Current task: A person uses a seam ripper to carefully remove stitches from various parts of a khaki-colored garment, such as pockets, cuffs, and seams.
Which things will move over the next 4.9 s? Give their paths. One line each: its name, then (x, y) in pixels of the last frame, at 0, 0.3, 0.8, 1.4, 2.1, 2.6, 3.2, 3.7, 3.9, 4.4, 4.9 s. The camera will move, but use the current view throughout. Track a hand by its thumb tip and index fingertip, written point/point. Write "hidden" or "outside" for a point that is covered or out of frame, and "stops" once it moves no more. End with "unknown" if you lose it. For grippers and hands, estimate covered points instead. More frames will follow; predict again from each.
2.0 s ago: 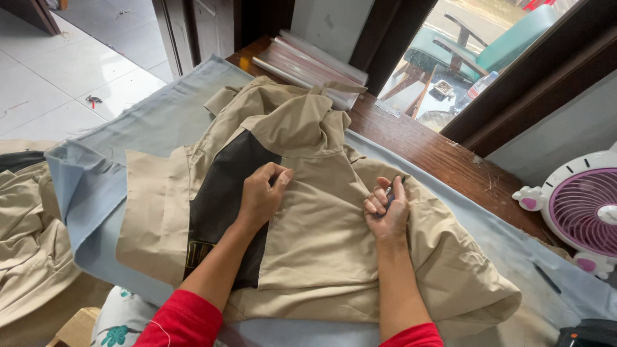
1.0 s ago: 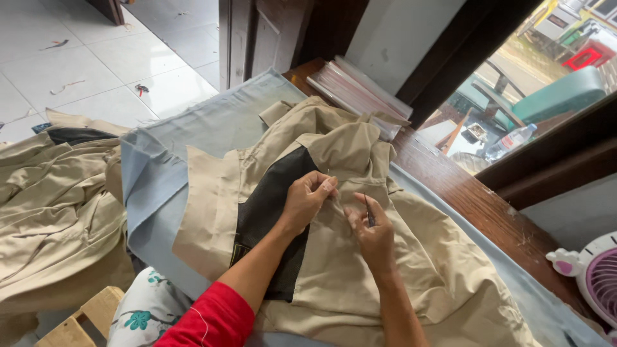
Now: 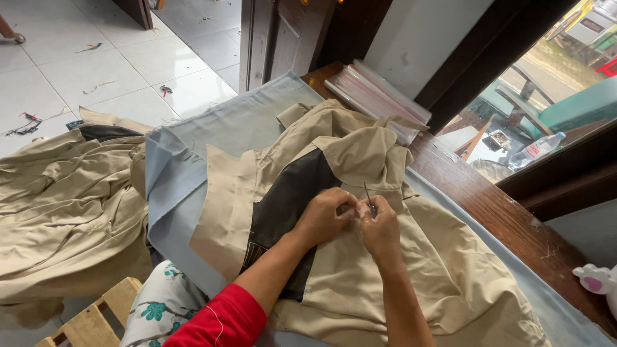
khaki shirt with black lining: (362, 227) (357, 227) (354, 228) (351, 230) (350, 230) (354, 233) (354, 233) (352, 234) (356, 230) (352, 227) (347, 231)
small black thread snips: (371, 203) (368, 204) (380, 209) (362, 213) (359, 210) (364, 207) (372, 221) (444, 218) (443, 218) (445, 214) (439, 224)
left hand: (353, 214)/(357, 205) (352, 207)/(350, 206) (348, 198)/(348, 200) (346, 187)/(345, 195) (348, 188)/(346, 197) (314, 300)/(299, 346) (263, 245)/(259, 230) (393, 173)/(391, 167) (393, 151)/(377, 116) (264, 273)/(262, 270) (265, 281)/(262, 282)
right hand: (362, 204)/(361, 207) (358, 199)/(357, 203) (367, 206)/(370, 206) (359, 217)/(362, 210) (357, 212)/(361, 208) (357, 208)/(361, 202) (357, 221)/(351, 223) (436, 212)/(431, 210) (436, 212)/(430, 211) (437, 208)/(426, 219) (423, 226)/(409, 226)

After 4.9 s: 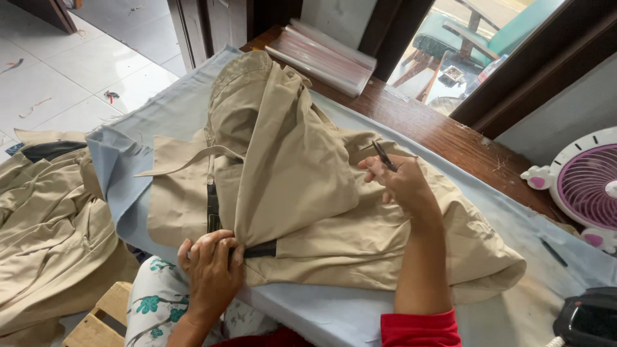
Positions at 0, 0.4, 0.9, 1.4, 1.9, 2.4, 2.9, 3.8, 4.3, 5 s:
khaki shirt with black lining: (313, 188) (317, 193) (320, 196) (323, 201) (323, 201) (328, 203) (331, 200) (368, 159) (373, 139) (373, 132)
small black thread snips: (385, 157) (349, 169) (377, 208) (352, 171) (473, 167) (432, 150) (432, 166) hidden hidden (488, 186)
left hand: (239, 247)/(236, 249) (238, 246)/(233, 246) (284, 225)/(287, 200) (310, 268)/(308, 265) (315, 275)/(319, 254) (196, 236)/(174, 204) (220, 186)/(231, 149) (314, 252)/(303, 235) (334, 147)/(336, 120) (312, 252)/(305, 225)
right hand: (370, 161)/(360, 166) (332, 179)/(331, 179) (354, 216)/(369, 227) (332, 173)/(341, 148) (465, 166)/(454, 168) (420, 147)/(422, 152) (409, 171)/(411, 175) (489, 177)/(516, 171) (362, 236)/(358, 207) (473, 192)/(492, 176)

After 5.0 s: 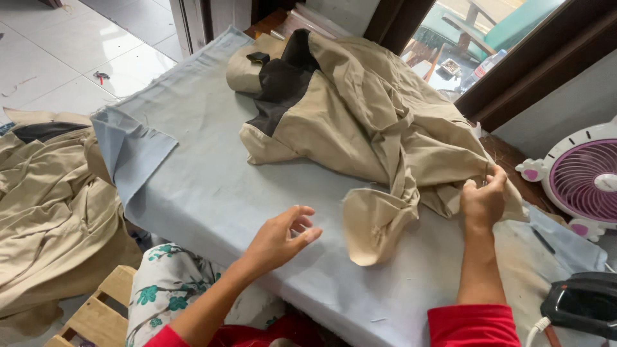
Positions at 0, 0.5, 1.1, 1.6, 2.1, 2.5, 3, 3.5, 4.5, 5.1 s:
khaki shirt with black lining: (376, 120) (376, 121) (344, 132) (341, 133) (348, 134) (347, 135) (344, 131) stops
small black thread snips: (486, 176) (428, 205) (319, 218) (323, 218) (345, 214) (338, 222) (323, 283) (337, 225) (332, 229) (333, 234)
left hand: (319, 236)/(311, 210) (370, 244)/(363, 220) (260, 246)/(269, 233) (281, 204)/(290, 214) (295, 204)/(295, 227) (303, 206)/(299, 229) (289, 201)/(296, 201) (296, 206)/(299, 203) (305, 208)/(302, 213) (293, 207)/(306, 220)
right hand: (471, 182)/(489, 167) (397, 208)/(397, 203) (297, 231)/(300, 234) (300, 232)/(301, 234) (322, 221)/(318, 225) (318, 223)/(313, 218) (301, 288)/(299, 284) (330, 226)/(330, 222) (323, 227)/(328, 227) (317, 230)/(318, 228)

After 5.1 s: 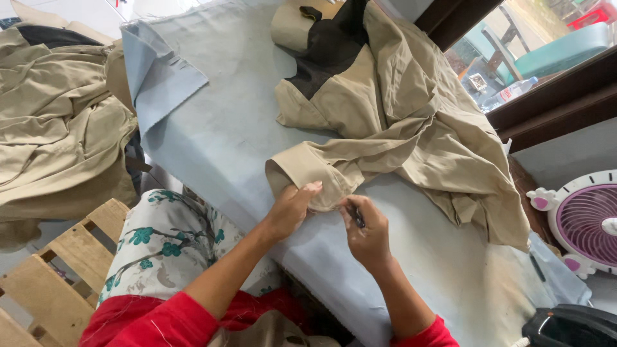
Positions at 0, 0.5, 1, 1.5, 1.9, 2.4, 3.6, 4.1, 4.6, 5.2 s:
khaki shirt with black lining: (393, 111) (393, 112) (411, 119) (414, 126) (416, 124) (416, 125) (408, 126) (413, 123) stops
small black thread snips: (355, 215) (341, 223) (357, 218) (354, 213) (332, 235) (340, 215) (308, 244) (367, 199) (351, 209) (350, 196)
left hand: (317, 179)/(326, 195) (318, 192)/(328, 198) (326, 179)/(331, 186) (326, 167)/(324, 165) (319, 165)/(321, 160) (319, 162)/(319, 158) (311, 172)/(319, 181) (350, 190)/(332, 192) (335, 173)/(330, 184) (327, 178)/(327, 185)
right hand: (339, 207)/(341, 205) (324, 217)/(325, 205) (337, 212)/(337, 214) (336, 209)/(334, 211) (319, 246)/(321, 231) (334, 217)/(340, 211) (307, 228)/(308, 233) (352, 189)/(352, 185) (336, 208)/(340, 198) (350, 199)/(349, 183)

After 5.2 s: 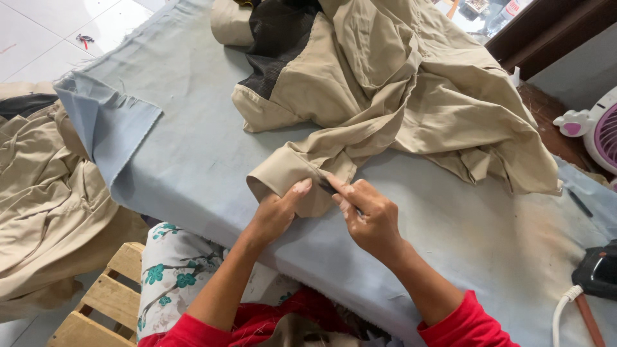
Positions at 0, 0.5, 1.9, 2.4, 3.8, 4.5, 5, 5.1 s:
small black thread snips: (335, 192) (339, 190) (345, 184) (334, 224) (349, 188) (349, 181) (362, 184) (368, 175)
left hand: (307, 179)/(312, 183) (310, 176)/(314, 178) (327, 188)/(321, 183) (304, 169)/(307, 174) (297, 175)/(307, 174) (306, 178)/(317, 173) (295, 169)/(308, 164) (297, 171)/(309, 166)
right hand: (336, 195)/(330, 179) (340, 193)/(335, 179) (330, 184)/(330, 179) (314, 217)/(312, 200) (341, 191)/(346, 185) (340, 182)/(348, 180) (341, 180)/(340, 186) (345, 172)/(351, 152)

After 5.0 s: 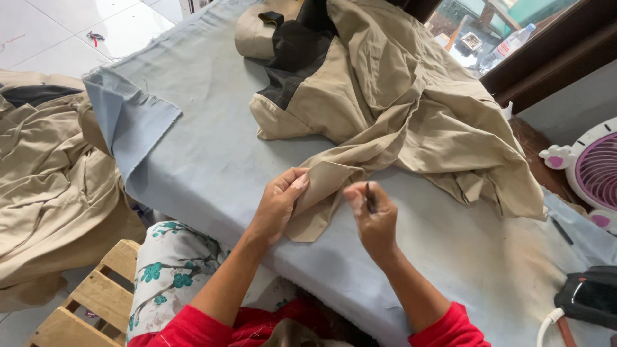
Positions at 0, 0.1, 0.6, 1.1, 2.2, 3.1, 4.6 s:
small black thread snips: (369, 197) (375, 188) (386, 186) (353, 205) (350, 202) (355, 193) (356, 200)
left hand: (306, 178)/(317, 174) (308, 180)/(319, 177) (332, 192)/(336, 186) (327, 185)/(337, 178) (330, 200)/(343, 187) (323, 188)/(332, 172) (333, 197)/(339, 187)
right hand: (350, 192)/(348, 197) (354, 184)/(360, 166) (374, 178)/(366, 184) (338, 202)/(340, 199) (351, 195)/(353, 194) (346, 194)/(353, 191) (352, 192)/(349, 195)

